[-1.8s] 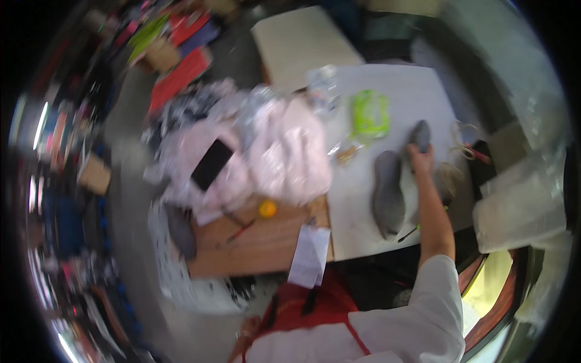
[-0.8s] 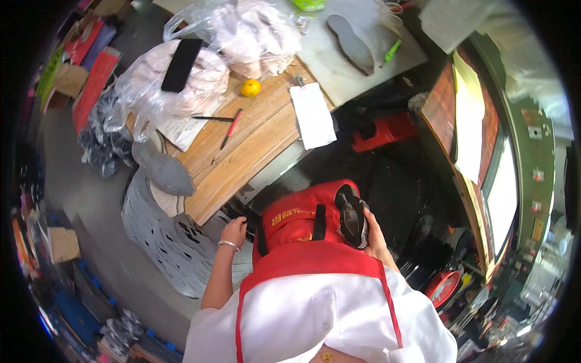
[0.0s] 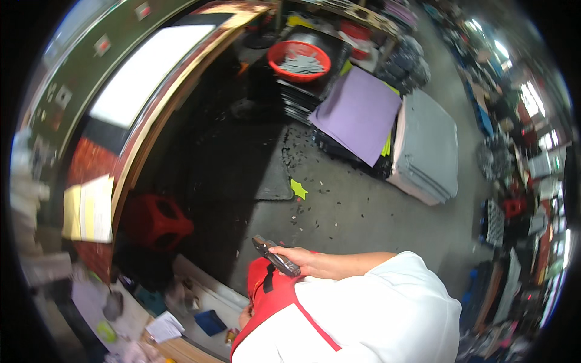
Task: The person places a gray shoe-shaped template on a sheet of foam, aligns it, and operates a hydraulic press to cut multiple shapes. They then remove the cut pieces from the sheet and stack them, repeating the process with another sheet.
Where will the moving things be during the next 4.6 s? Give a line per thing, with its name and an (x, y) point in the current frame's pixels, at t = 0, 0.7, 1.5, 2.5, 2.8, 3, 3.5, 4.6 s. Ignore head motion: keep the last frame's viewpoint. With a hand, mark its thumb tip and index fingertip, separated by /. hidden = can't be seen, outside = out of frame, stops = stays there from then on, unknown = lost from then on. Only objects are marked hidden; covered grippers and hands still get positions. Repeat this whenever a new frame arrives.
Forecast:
gray shoe-shaped cutting die: (276, 256) (327, 222) (317, 190) (252, 25) (210, 18) stops
left hand: (253, 310)/(250, 305) (244, 239)/(244, 236) (235, 232)/(235, 232) (238, 173)/(237, 183) (236, 173)/(234, 180) (228, 157)/(226, 164) (253, 138)/(251, 138) (395, 169)/(389, 165)
right hand: (270, 249)/(272, 258) (334, 221)/(324, 224) (325, 190)/(316, 194) (264, 44)/(266, 36) (218, 30)/(220, 19) (221, 31)/(224, 20) (315, 110)/(320, 108) (404, 217)/(407, 223)

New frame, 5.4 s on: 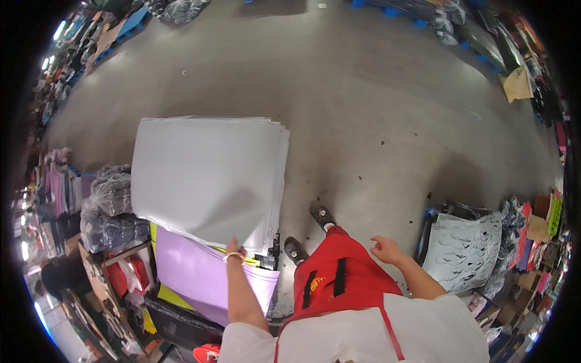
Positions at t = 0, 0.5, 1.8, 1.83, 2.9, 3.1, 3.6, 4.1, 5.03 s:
gray foam sheet: (207, 179) (173, 210) outside outside outside outside outside outside outside
left hand: (230, 235)/(235, 241) (235, 304)/(230, 299) outside outside outside outside outside outside outside
right hand: (371, 251)/(371, 241) (352, 202)/(351, 191) outside outside outside outside outside outside outside

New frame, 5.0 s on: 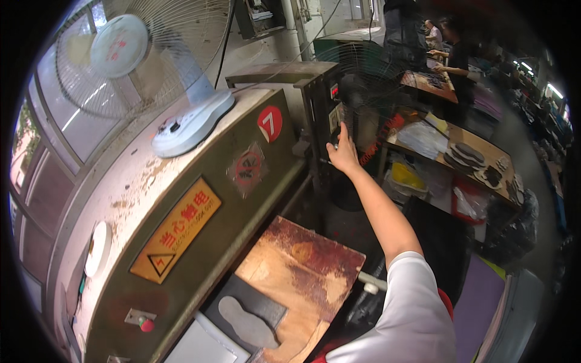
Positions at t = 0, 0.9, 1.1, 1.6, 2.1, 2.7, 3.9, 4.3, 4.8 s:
gray shoe-shaped cutting die: (247, 323) (247, 323) (247, 323) (247, 323) (247, 323) outside outside stops
gray foam sheet: (198, 347) (198, 347) (198, 347) (198, 347) (199, 353) outside outside stops
red-brown wooden sliding press table: (286, 304) outside outside outside outside outside outside outside outside
right hand: (329, 145)/(344, 123) (299, 230)/(296, 217) (271, 309)/(256, 292) (252, 327)/(246, 302) (261, 325)/(259, 308) outside (146, 310)/(154, 291) (141, 307)/(152, 286) outside

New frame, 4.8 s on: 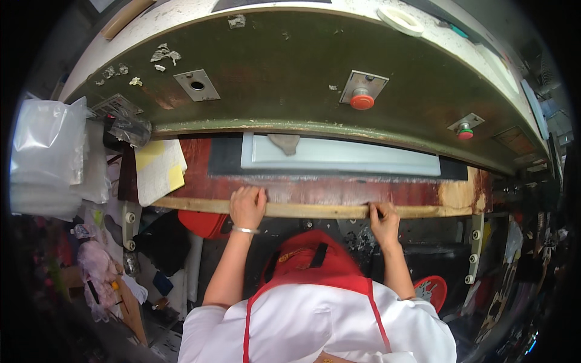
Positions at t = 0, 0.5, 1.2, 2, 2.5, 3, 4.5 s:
gray shoe-shaped cutting die: (285, 142) (273, 182) (319, 172) (319, 172) (317, 165) (358, 196) (369, 170)
red-brown wooden sliding press table: (322, 193) (322, 261) (320, 246) (334, 178) (327, 234) (320, 273) (327, 171)
left hand: (263, 191)/(259, 196) (262, 262)/(259, 264) (260, 245)/(257, 248) (257, 178)/(254, 185) (259, 236)/(255, 242) (263, 275)/(259, 278) (239, 176)/(232, 178)
right hand: (373, 208)/(374, 207) (269, 217)/(285, 178) (384, 163)/(418, 148) (374, 195)/(378, 187) (318, 195)/(335, 164) (352, 227)/(380, 198) (473, 246)/(472, 243)

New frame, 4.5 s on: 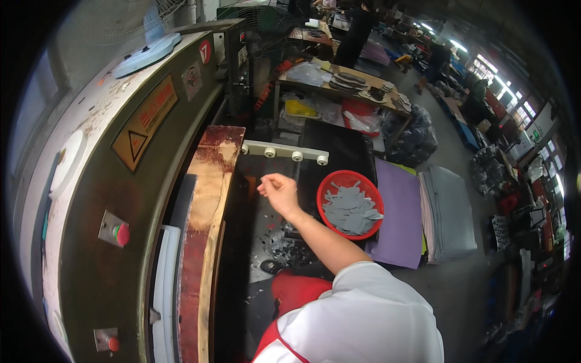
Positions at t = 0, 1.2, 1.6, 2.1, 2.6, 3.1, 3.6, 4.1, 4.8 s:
gray shoe-shaped cutting die: (154, 316) (154, 316) (154, 316) (154, 316) (154, 316) (193, 324) (178, 295) (155, 286) (155, 286)
red-brown wooden sliding press table: (195, 286) (195, 286) (195, 286) (195, 286) (243, 309) (252, 350) (252, 350) (198, 323) (202, 316)
left hand: outside (186, 327)/(188, 331) (181, 311)/(182, 316) (181, 290)/(179, 292) (257, 345)/(249, 342) outside outside outside outside
right hand: (263, 180)/(261, 180) (240, 62)/(240, 62) (241, 60)/(241, 61) (191, 192)/(191, 194) (212, 310)/(188, 282) (223, 325)/(197, 297) (210, 298)/(181, 275) (121, 221)/(130, 182) (212, 285)/(214, 282)

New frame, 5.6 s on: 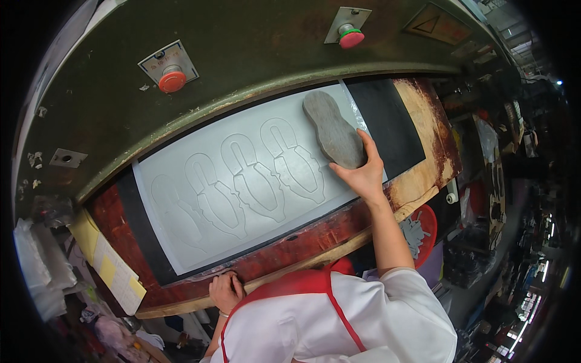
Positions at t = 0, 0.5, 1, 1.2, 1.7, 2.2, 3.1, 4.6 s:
gray shoe-shaped cutting die: (334, 130) (313, 106) (313, 106) (313, 106) (313, 106) (339, 137) (411, 164) (411, 164)
gray foam sheet: (254, 177) (254, 177) (254, 177) (254, 177) (254, 177) (231, 199) (280, 191) (263, 186)
red-brown wooden sliding press table: (290, 243) (274, 209) (252, 160) (239, 160) (239, 188) (290, 247) stops
left hand: (234, 277)/(234, 276) (211, 237)/(211, 237) (182, 186)/(183, 188) (200, 185)/(197, 185) (218, 205)/(218, 207) (184, 244)/(186, 243) (209, 275)/(191, 271) (243, 211)/(238, 197)
right hand: (333, 167)/(359, 132) (351, 72)/(382, 58) (326, 68)/(367, 51) (322, 138)/(325, 125) (342, 127)/(350, 116) (342, 153)/(358, 127) (371, 187)/(381, 175) (367, 215)/(362, 207)

